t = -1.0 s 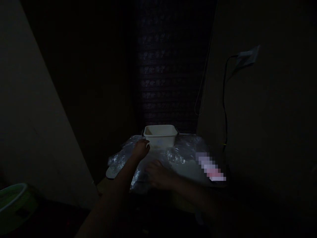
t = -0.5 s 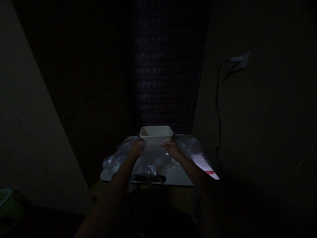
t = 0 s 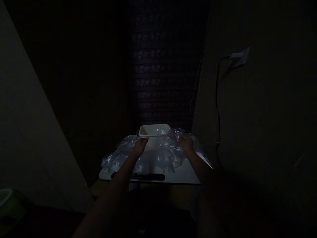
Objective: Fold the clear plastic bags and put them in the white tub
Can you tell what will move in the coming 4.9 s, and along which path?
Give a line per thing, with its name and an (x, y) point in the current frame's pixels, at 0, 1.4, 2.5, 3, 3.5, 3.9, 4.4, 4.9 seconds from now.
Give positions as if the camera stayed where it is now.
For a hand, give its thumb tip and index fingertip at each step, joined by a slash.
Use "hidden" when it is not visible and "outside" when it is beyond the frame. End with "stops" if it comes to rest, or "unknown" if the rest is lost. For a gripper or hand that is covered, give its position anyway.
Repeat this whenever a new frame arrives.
clear plastic bag: (162, 149) (187, 144) (179, 155) (177, 157) (179, 159) (178, 157) (179, 157) (180, 160)
left hand: (148, 138)/(149, 141) (164, 156)/(164, 149) (171, 143)/(170, 144) (165, 140)/(164, 141) (166, 145)/(166, 145) (167, 149)/(165, 139) (169, 153)/(168, 141) (169, 148)/(169, 149)
right hand: (180, 137)/(177, 141) (205, 129)/(204, 126) (192, 137)/(191, 139) (191, 146)/(190, 148) (189, 143)/(191, 147) (188, 144)/(190, 147) (191, 142)/(191, 145) unknown

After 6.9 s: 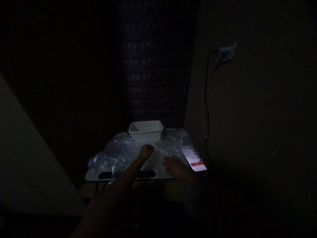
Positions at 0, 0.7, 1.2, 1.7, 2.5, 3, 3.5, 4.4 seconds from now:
clear plastic bag: (160, 161) (165, 159) (166, 159) (161, 160) (166, 162) (165, 162) (165, 164) (166, 167)
left hand: (153, 150)/(155, 150) (163, 148)/(164, 147) (162, 148)/(162, 145) (154, 156)/(152, 153) (164, 151)/(164, 158) (162, 176)/(163, 172) (166, 182)/(168, 178) (168, 188)/(167, 187)

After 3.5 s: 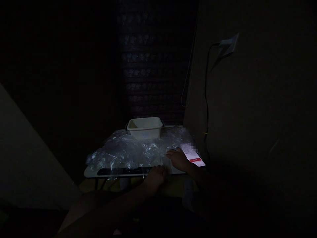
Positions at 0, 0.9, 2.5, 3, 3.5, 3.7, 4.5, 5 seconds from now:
clear plastic bag: (163, 161) (165, 164) (172, 157) (173, 159) (174, 159) (176, 160) (176, 162) (175, 163)
left hand: (164, 178)/(166, 174) (166, 183)/(166, 183) (169, 170)/(169, 160) (171, 169)/(170, 160) (175, 163)/(173, 154) (178, 164)/(176, 156) (177, 165)/(174, 157) (167, 179)/(176, 163)
right hand: (173, 160)/(166, 158) (172, 162)/(162, 160) (188, 146)/(186, 142) (181, 150)/(177, 147) (181, 153)/(176, 153) (183, 155)/(177, 155) (186, 160)/(179, 159) (189, 160)/(181, 155)

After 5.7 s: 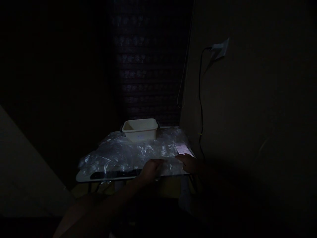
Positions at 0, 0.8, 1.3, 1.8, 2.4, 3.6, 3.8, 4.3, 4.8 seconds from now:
clear plastic bag: (169, 165) (167, 159) (167, 158) (167, 159) (168, 161) (165, 163) (164, 162) (167, 163) (167, 162)
left hand: (162, 166)/(167, 163) (158, 166)/(156, 168) (157, 164)/(157, 165) (157, 167)/(157, 163) (161, 164)/(163, 160) (169, 167)/(160, 156) (169, 167)/(160, 155) (171, 177)/(173, 165) (172, 169)/(173, 165)
right hand: (184, 167)/(175, 158) (176, 160)/(176, 160) (177, 164)/(177, 160) unknown

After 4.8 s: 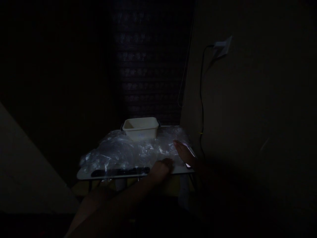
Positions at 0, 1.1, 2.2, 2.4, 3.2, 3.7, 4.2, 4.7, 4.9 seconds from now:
clear plastic bag: (167, 161) (157, 152) (158, 152) (160, 152) (160, 162) stops
left hand: (172, 168)/(174, 164) (151, 146)/(151, 145) (148, 147)/(149, 144) (148, 149)/(152, 147) (161, 172)/(159, 159) (162, 178)/(159, 162) stops

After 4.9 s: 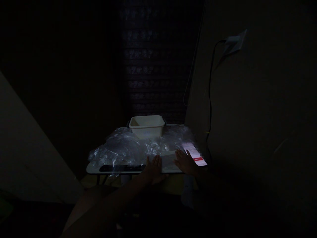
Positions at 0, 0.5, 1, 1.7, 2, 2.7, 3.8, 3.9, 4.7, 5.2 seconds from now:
clear plastic bag: (166, 162) (165, 162) (166, 163) (166, 163) (166, 162) (166, 159) (167, 154) (167, 155) (168, 147) (168, 154)
right hand: (174, 161)/(174, 153) (168, 163)/(165, 159) (170, 166)/(169, 157) (172, 173)/(167, 160) (172, 176)/(167, 166) (174, 154)/(172, 156) (171, 149)/(170, 150) (171, 150)/(171, 150) (173, 149)/(173, 147) (177, 147)/(173, 146)

